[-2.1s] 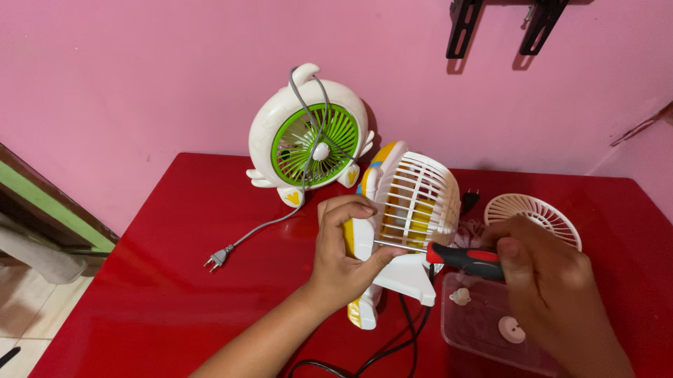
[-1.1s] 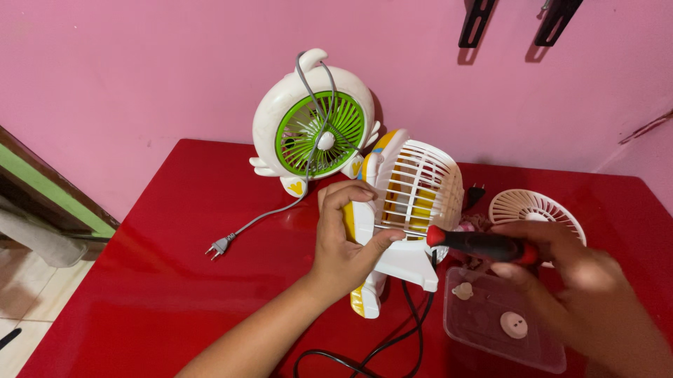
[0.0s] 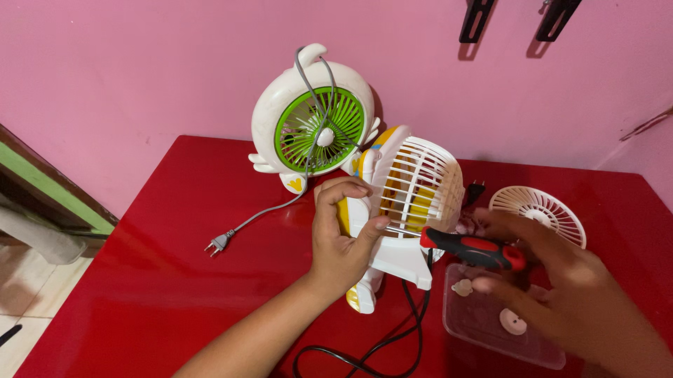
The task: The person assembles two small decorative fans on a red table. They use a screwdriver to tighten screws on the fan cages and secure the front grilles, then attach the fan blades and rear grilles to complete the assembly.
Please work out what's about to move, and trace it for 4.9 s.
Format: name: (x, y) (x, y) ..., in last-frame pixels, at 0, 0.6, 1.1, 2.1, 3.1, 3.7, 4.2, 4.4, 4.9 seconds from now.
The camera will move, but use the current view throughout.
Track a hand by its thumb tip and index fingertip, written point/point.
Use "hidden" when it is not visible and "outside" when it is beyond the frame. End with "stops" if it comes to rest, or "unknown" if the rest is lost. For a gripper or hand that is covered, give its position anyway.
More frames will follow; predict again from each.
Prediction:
red and black screwdriver: (455, 244) (452, 250) (449, 251) (445, 250) (434, 256) (492, 218) (473, 204) (477, 199) (481, 199)
left hand: (388, 217)/(359, 192) (379, 210)/(356, 193) (377, 210)/(354, 192) (370, 207)/(349, 191) (366, 207)/(347, 192) (370, 206)/(349, 193) (374, 211)/(353, 198) (379, 217)/(358, 200) (388, 223)/(365, 204)
right hand: (483, 279)/(489, 218) (478, 281)/(479, 238) (481, 290)/(481, 222) (468, 272)/(468, 225) (449, 283)/(439, 244) (508, 236)/(522, 206) (487, 222)/(498, 194) (491, 219)/(503, 190) (492, 211)/(502, 195)

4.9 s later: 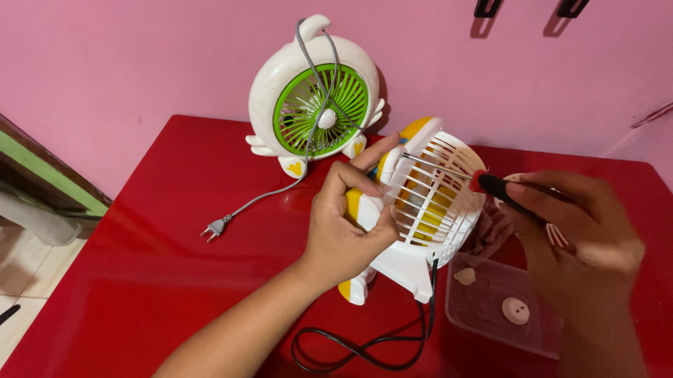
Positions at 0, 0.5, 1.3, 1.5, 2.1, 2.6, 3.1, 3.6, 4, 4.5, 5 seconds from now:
yellow and blue cartoon fan: (413, 197) (416, 199) (417, 200) (416, 199) (417, 199) (416, 198) (417, 199) (415, 200) (417, 201) (429, 205) (430, 201)
red and black screwdriver: (494, 187) (498, 198) (498, 199) (494, 205) (498, 196) (498, 192) (501, 192) (500, 196) (498, 201) (531, 195) (588, 190)
left hand: (394, 210)/(372, 189) (398, 214)/(377, 193) (398, 214)/(376, 193) (398, 213)/(376, 193) (399, 214)/(377, 192) (396, 214)/(374, 191) (398, 214)/(376, 193) (396, 213)/(374, 192) (398, 214)/(376, 193) (417, 235)/(392, 172) (400, 226)/(404, 166)
right hand: (506, 199)/(519, 183) (520, 212)/(523, 188) (523, 217)/(531, 190) (505, 225)/(539, 187) (510, 214)/(526, 193) (513, 218)/(545, 188) (525, 197)/(533, 186) (520, 215)/(550, 183) (531, 200)/(515, 194) (562, 188)/(561, 182) (602, 189)/(629, 184)

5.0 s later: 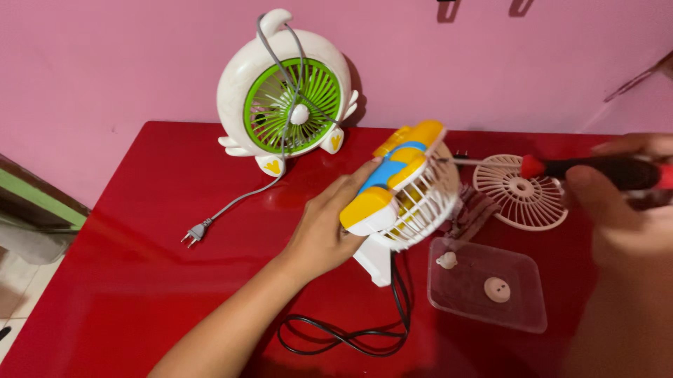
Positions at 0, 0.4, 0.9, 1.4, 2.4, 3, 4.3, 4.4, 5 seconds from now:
yellow and blue cartoon fan: (402, 191) (347, 181) (352, 195) (356, 212) (358, 222) (355, 241) (365, 245) stops
red and black screwdriver: (557, 168) (636, 152) (527, 192) (522, 200) (483, 224) (420, 227) (496, 223) (498, 222) (504, 226)
small white plastic knob: (447, 260) (447, 260) (447, 260) (447, 260) (470, 243) (385, 216) (357, 222) stops
left hand: (375, 219)/(373, 158) (357, 224)/(374, 155) (371, 239)/(407, 196) (384, 273)/(421, 230) (387, 289)/(427, 241) (397, 332)/(412, 272) (361, 234)/(356, 222) stops
right hand: (570, 167)/(597, 159) (604, 159)/(610, 159) (515, 203)/(522, 182) (508, 219)/(520, 205) (478, 245)/(477, 227) (402, 230)/(402, 211) (481, 226)/(479, 212) (484, 226)/(481, 213) (487, 228)/(500, 220)

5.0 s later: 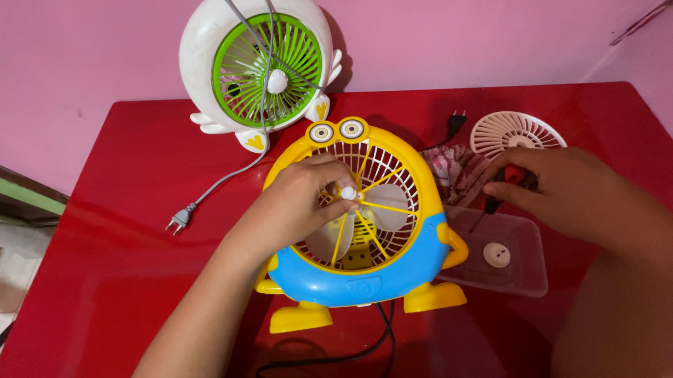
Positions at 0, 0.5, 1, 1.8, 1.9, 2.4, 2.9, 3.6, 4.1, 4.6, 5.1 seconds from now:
red and black screwdriver: (503, 187) (505, 182) (543, 176) (517, 165) (494, 170) (428, 183) (425, 185) (420, 188) (416, 190) stops
small white plastic knob: (349, 194) (347, 193) (346, 194) (341, 198) stops
right hand: (485, 190)/(498, 181) (490, 185)/(502, 173) (552, 159)/(555, 146) (554, 154)/(567, 133) (531, 165)/(545, 145) (451, 191)/(460, 159) (442, 193)/(452, 159) (434, 198)/(444, 165) (431, 203)/(440, 170) (437, 205)/(447, 173) (436, 205)/(449, 175)

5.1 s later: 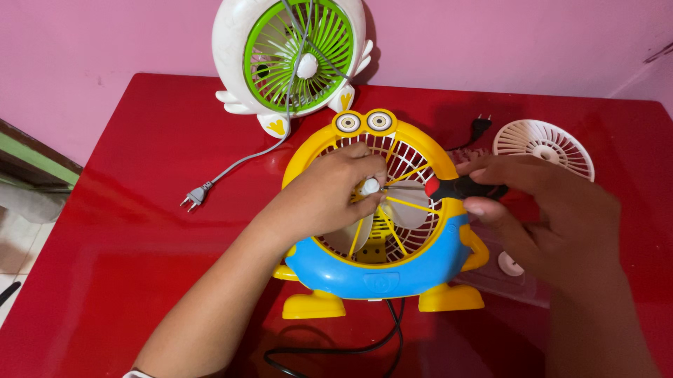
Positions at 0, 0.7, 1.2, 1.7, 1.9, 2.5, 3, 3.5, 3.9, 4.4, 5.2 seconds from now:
red and black screwdriver: (449, 188) (436, 185) (400, 165) (407, 159) (404, 161) (416, 151) (415, 149) (416, 149) (414, 142) (426, 134) (420, 142)
right hand: (470, 202)/(487, 172) (435, 204)/(461, 173) (393, 185)/(394, 137) (386, 184)/(394, 130) (379, 183)/(387, 128) (442, 154)/(423, 104) (428, 152)/(421, 96) (404, 159)/(415, 105) (417, 149)/(428, 94) (400, 148)/(408, 114) (435, 160)/(406, 108)

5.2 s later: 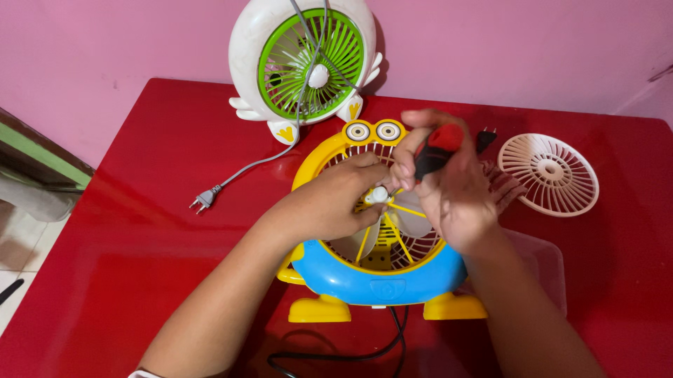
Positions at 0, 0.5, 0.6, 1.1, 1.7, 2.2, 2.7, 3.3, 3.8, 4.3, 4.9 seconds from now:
red and black screwdriver: (433, 154) (433, 159) (422, 160) (420, 167) (428, 174) (430, 175) (426, 174) (433, 171) (427, 178) stops
right hand: (448, 171)/(420, 121) (445, 187)/(421, 125) (437, 178)/(423, 138) (436, 178)/(430, 140) (433, 181)/(451, 141) (434, 178)/(450, 150) (434, 179)/(450, 141) (452, 171)/(450, 149) (443, 186)/(441, 156) (444, 179)/(447, 157) (458, 175)/(442, 149)

